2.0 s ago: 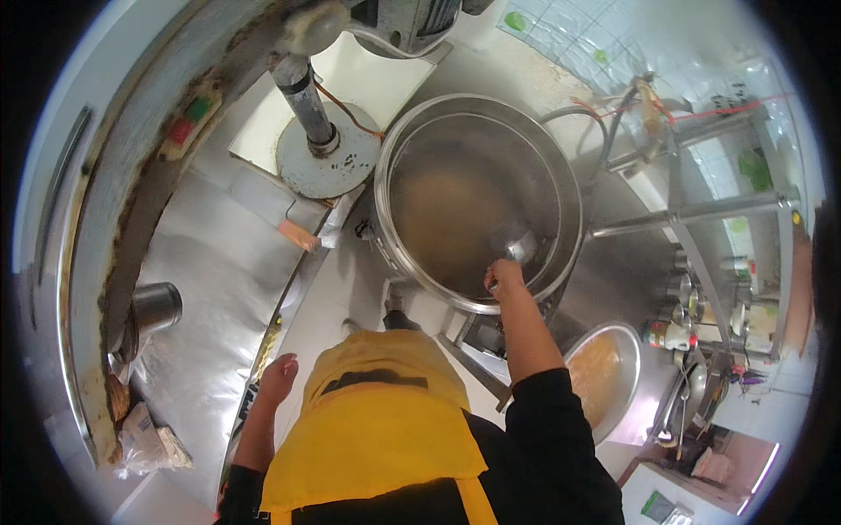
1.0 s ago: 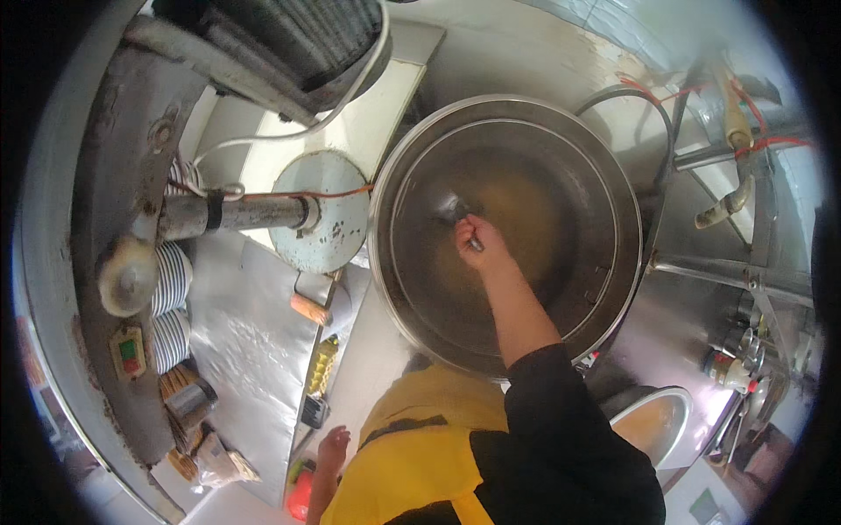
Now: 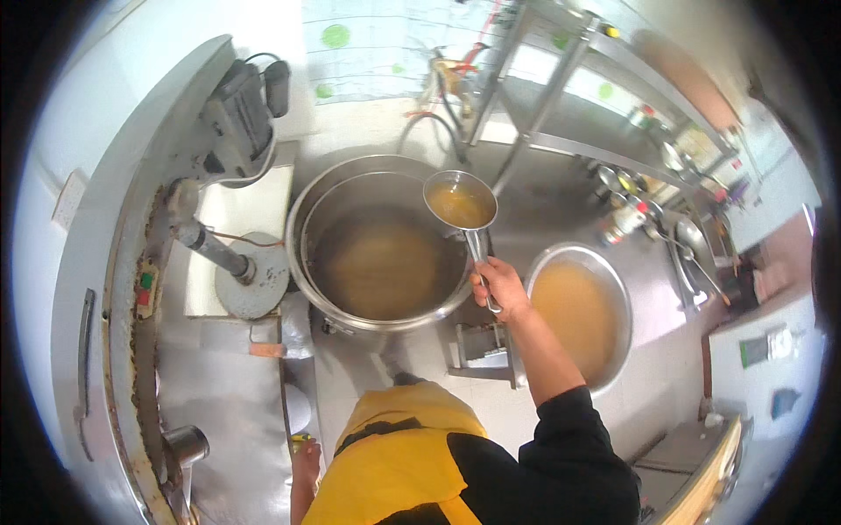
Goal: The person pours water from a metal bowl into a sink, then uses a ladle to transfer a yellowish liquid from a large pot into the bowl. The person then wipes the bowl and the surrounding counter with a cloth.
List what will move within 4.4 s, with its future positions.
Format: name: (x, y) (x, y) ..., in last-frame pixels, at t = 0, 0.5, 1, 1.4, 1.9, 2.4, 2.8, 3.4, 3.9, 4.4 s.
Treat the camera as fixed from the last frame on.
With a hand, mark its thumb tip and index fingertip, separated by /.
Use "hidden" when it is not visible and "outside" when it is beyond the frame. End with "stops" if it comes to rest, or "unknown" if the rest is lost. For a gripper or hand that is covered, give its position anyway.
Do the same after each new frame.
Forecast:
steel ladle: (460, 201) (597, 310) (640, 313) (590, 215) (437, 275) (378, 232) (340, 259) (477, 214) (598, 305) (630, 299)
beige cloth: outside outside outside outside outside outside outside outside outside (293, 472)
left hand: (318, 448)/(315, 442) (326, 432)/(324, 425) (334, 435)/(330, 427) (336, 445)/(332, 438) (336, 477)/(335, 476) (372, 516)/(372, 514) (345, 475)/(340, 473) outside outside (267, 462)/(276, 445)
right hand: (479, 264)/(479, 273) (597, 369)/(593, 375) (621, 387)/(633, 370) (579, 312)/(592, 288) (408, 288)/(406, 289) (374, 274)/(380, 276) (381, 276)/(390, 281) (529, 269)/(513, 268) (606, 346)/(603, 350) (621, 368)/(624, 366)

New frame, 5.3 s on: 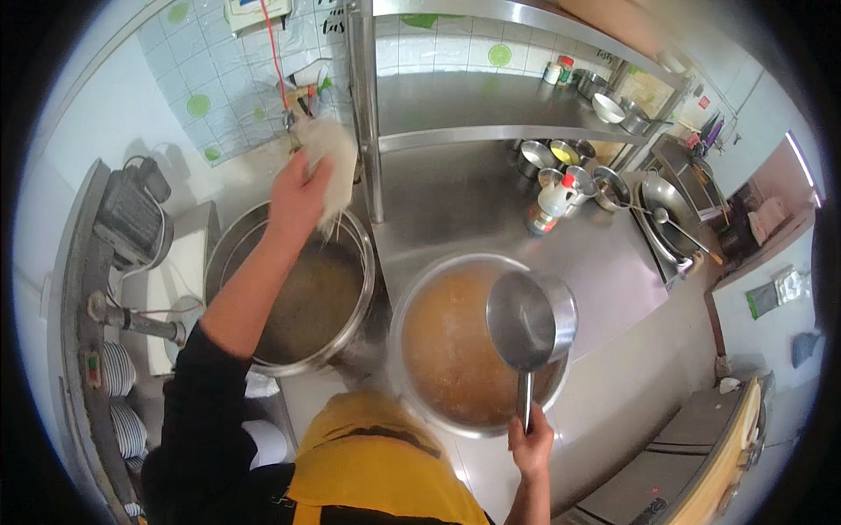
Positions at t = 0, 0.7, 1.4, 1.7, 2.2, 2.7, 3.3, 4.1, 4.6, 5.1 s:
steel ladle: (531, 320) (549, 354) (526, 333) (544, 327) (534, 323) (432, 93) (417, 89) stops
large metal bowl: (476, 345) (476, 345) (476, 345) (476, 345) (476, 345) (476, 345) (476, 345) (484, 350) (560, 373) (670, 395)
beige cloth: (330, 164) (421, 78) (392, 98) (436, 123) (358, 220) (271, 324) (314, 337) (405, 287) (523, 322) (678, 343)
left hand: (325, 164)/(323, 151) (441, 80)/(430, 76) (408, 105)/(398, 97) (452, 135)/(453, 114) (358, 214)/(360, 205) (277, 325)/(291, 319) (329, 347)/(340, 341) (408, 297)/(400, 302) (487, 313)/(478, 309) (646, 344)/(641, 346)
right hand: (513, 422)/(520, 406) (503, 442)/(518, 427) (502, 428)/(512, 412) (511, 425)/(531, 406) (518, 420)/(512, 421) (480, 151)/(463, 158) (531, 230)/(526, 234) (560, 384)/(553, 389) (622, 397)/(612, 401) (698, 426)/(691, 428)

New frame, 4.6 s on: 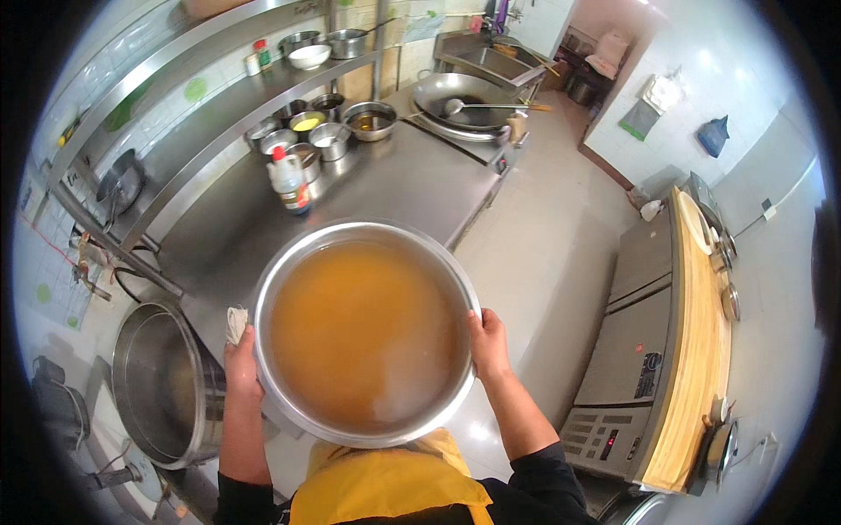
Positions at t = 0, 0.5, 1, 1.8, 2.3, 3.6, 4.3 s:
large metal bowl: (367, 333) (550, 270) (608, 190) (566, 97) (532, 76) (517, 49) (513, 47)
beige cloth: (236, 324) (455, 235) (556, 154) (532, 82) (505, 73) stops
left hand: (249, 325)/(253, 323) (469, 240)/(470, 244) (563, 154)/(561, 159) (538, 82)/(538, 87) (510, 71)/(509, 76) stops
right hand: (471, 312)/(467, 320) (619, 276)/(613, 281) (653, 209)/(650, 212) (595, 99)/(594, 103) (550, 68)/(550, 72) (507, 19)/(506, 22) (514, 21)/(506, 22)

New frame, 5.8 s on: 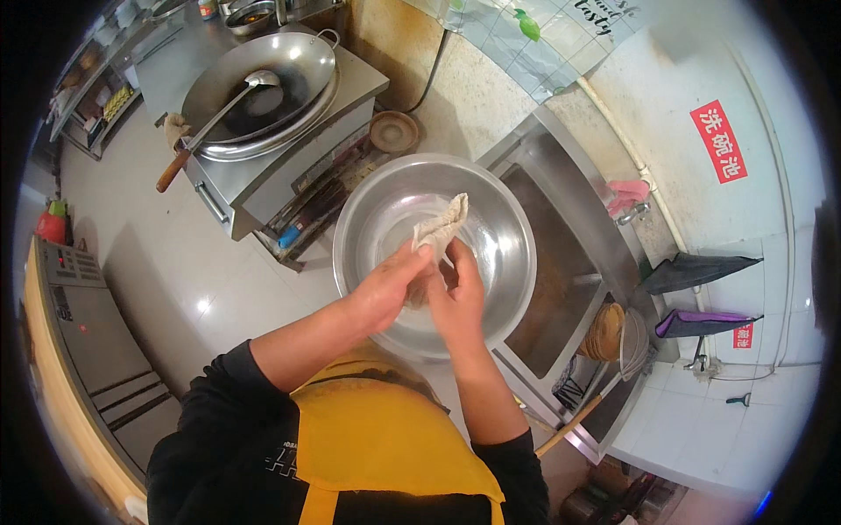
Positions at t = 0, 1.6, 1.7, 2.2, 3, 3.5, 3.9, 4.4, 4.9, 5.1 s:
large metal bowl: (435, 256) (428, 259) (423, 260) (419, 254) (419, 262) (420, 272) (429, 260) (417, 278) (425, 274) (423, 281)
beige cloth: (439, 234) (388, 192) (386, 192) (375, 195) (513, 275) (472, 224) (506, 299) (492, 246) (517, 292) (399, 202)
left hand: (423, 242)/(442, 236) (368, 224)/(364, 205) (367, 224)/(368, 205) (363, 225)/(363, 208) (353, 241)/(348, 215) (339, 250)/(339, 224) (345, 251)/(336, 230) (350, 218)/(347, 207) (355, 236)/(356, 210) (357, 243)/(357, 218)
right hand: (423, 265)/(446, 233) (412, 205)/(400, 181) (412, 210)/(386, 192) (381, 168)/(381, 141) (508, 253)/(532, 232) (470, 214)/(486, 201) (511, 277)/(521, 267) (494, 248)/(508, 238) (512, 267)/(526, 245) (396, 218)/(390, 199)

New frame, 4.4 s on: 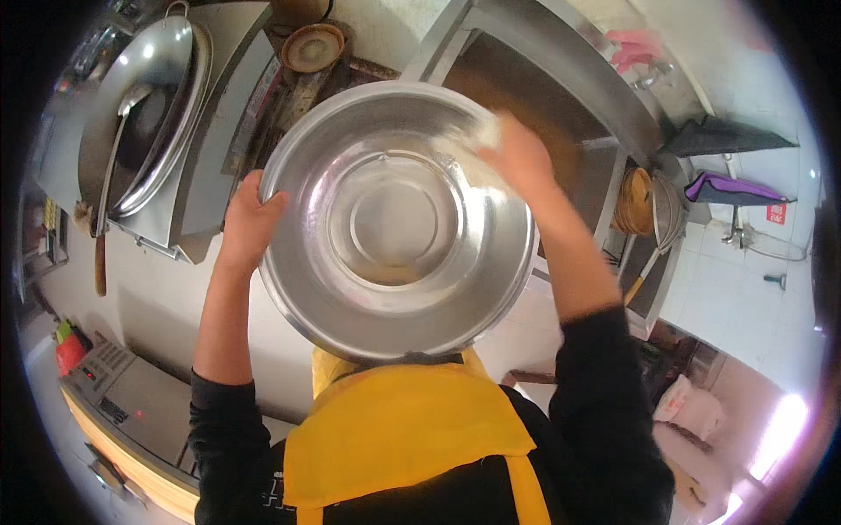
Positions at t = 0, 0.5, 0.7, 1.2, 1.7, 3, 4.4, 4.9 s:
large metal bowl: (397, 222) (412, 221) (417, 227) (401, 209) (400, 211) (407, 211) (415, 204) (421, 197)
beige cloth: (478, 144) (527, 194) (335, 140) (503, 263) (470, 131) (457, 107) (452, 224) (413, 314)
left hand: (284, 194)/(276, 179) (299, 213)/(287, 179) (307, 216)/(295, 184) (286, 244)/(271, 221) (282, 202)/(271, 185) (284, 192)/(277, 171) (287, 188)/(280, 167) (294, 182)/(286, 161)
right hand: (481, 147)/(496, 128) (511, 164)/(521, 129) (340, 162)/(323, 141) (510, 236)/(534, 214) (464, 121)/(472, 89) (477, 141)/(470, 135) (462, 258)/(454, 235) (449, 324)/(416, 308)

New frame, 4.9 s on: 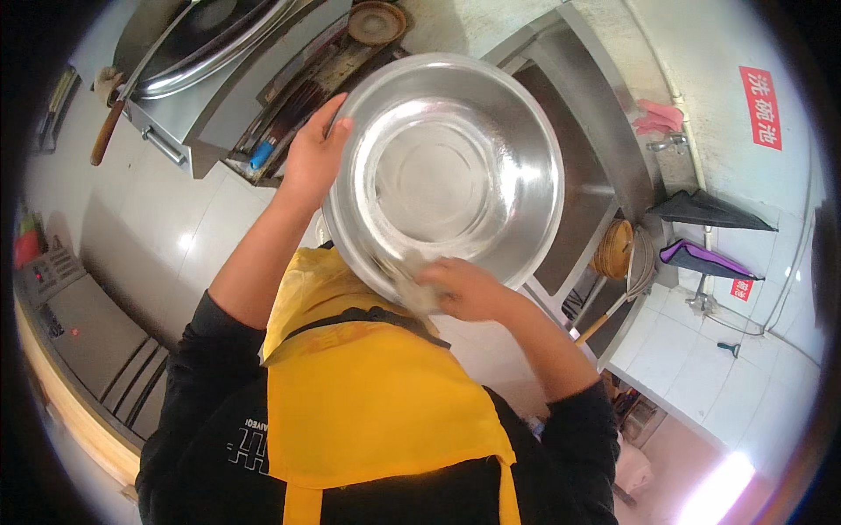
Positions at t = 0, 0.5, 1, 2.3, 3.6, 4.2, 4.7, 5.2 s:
large metal bowl: (444, 181) (455, 187) (455, 187) (450, 178) (130, 298) (71, 174) (109, 33) hidden
beige cloth: (413, 282) (513, 240) (325, 255) (347, 275) (188, 389) (73, 286) hidden hidden
mesh strainer with wooden handle: (641, 260) (641, 260) (640, 268) (572, 190) (132, 285) (81, 172) (110, 31) hidden
left hand: (351, 120)/(345, 101) (423, 174)/(396, 113) (298, 224)/(337, 192) (368, 227)/(373, 223) (160, 373)/(162, 360) (55, 256)/(67, 252) unknown
right hand: (444, 300)/(418, 277) (533, 256)/(524, 211) (593, 295)/(608, 296) (527, 368)/(511, 360) (194, 293)/(211, 303) (97, 179)/(109, 177) (97, 72)/(96, 79) unknown

